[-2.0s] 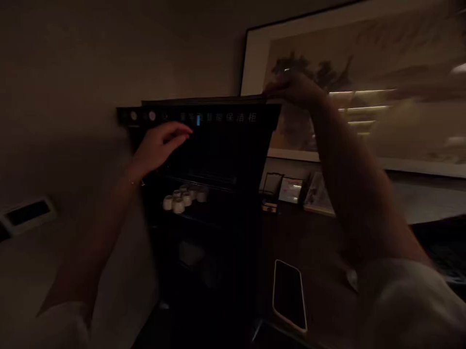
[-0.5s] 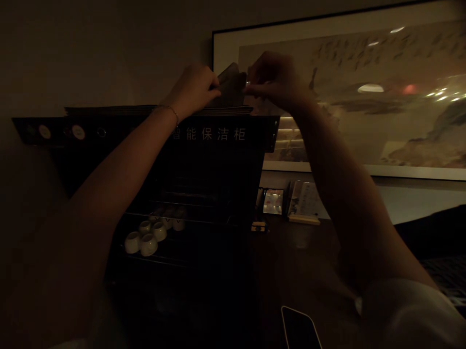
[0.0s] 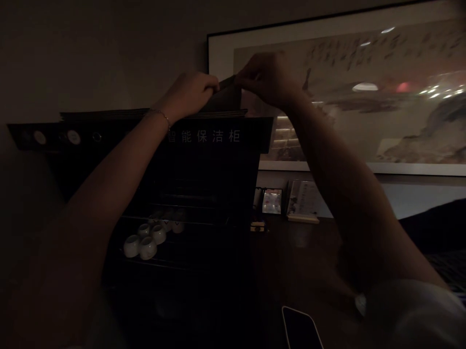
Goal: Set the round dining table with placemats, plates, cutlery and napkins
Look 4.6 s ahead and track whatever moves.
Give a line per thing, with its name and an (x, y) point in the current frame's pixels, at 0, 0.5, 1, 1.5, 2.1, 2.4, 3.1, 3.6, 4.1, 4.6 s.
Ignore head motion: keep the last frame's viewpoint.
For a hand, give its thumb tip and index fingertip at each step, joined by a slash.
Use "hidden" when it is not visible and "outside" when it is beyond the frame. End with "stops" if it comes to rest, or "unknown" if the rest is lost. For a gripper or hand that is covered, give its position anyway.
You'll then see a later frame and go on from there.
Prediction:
left hand: (215, 90)/(221, 96) (214, 92)/(218, 90) (217, 97)/(227, 86) unknown
right hand: (235, 85)/(235, 87) (247, 106)/(244, 104) (242, 106)/(242, 97) (237, 90)/(239, 93) (240, 106)/(240, 108) (235, 90)/(230, 89) (235, 90)/(236, 93) (237, 110)/(234, 111) (234, 116)/(230, 112) (239, 97)/(235, 100)

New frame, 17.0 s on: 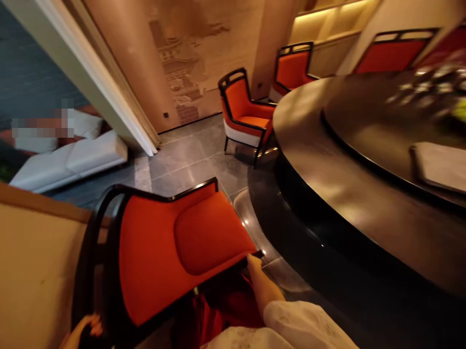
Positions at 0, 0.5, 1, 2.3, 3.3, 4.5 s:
grey placemat: hidden hidden hidden (429, 150) (368, 167) (367, 172)

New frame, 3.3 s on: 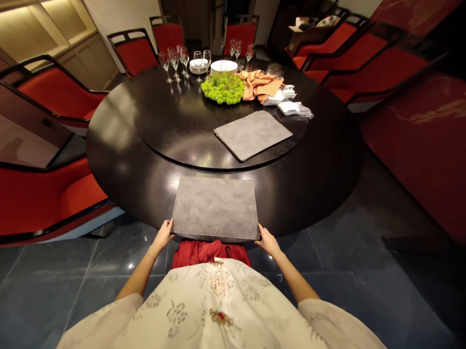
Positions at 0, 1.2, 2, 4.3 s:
grey placemat: (216, 207) (217, 214) (218, 215) (236, 216)
grey placemat: hidden hidden (256, 130) outside
left hand: (172, 234)/(174, 219) (172, 235)/(179, 221) (172, 236)/(177, 220) (381, 206)/(364, 203)
right hand: (256, 242)/(256, 224) (243, 161)/(247, 156) (242, 161)/(247, 153) outside

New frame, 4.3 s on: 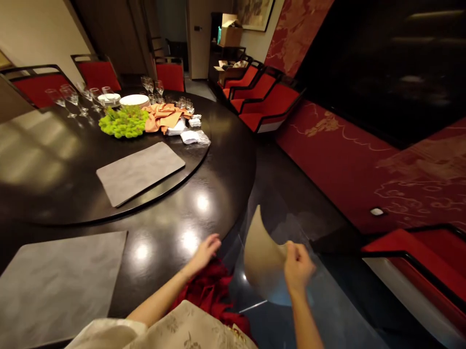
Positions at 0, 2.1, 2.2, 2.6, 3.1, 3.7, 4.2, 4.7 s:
grey placemat: (265, 260) (224, 78) (217, 76) (191, 70) (160, 81) (149, 89) stops
left hand: (213, 239)/(213, 234) (226, 83)/(220, 86) (220, 83)/(215, 84) (193, 72)/(189, 72) (173, 85)/(174, 89) (164, 89)/(166, 92) stops
right hand: (286, 241)/(285, 250) (223, 72)/(223, 76) (216, 70)/(215, 75) (186, 65)/(185, 69) (152, 75)/(151, 78) (139, 84)/(138, 86) (136, 86)/(134, 87) (135, 86)/(135, 87)

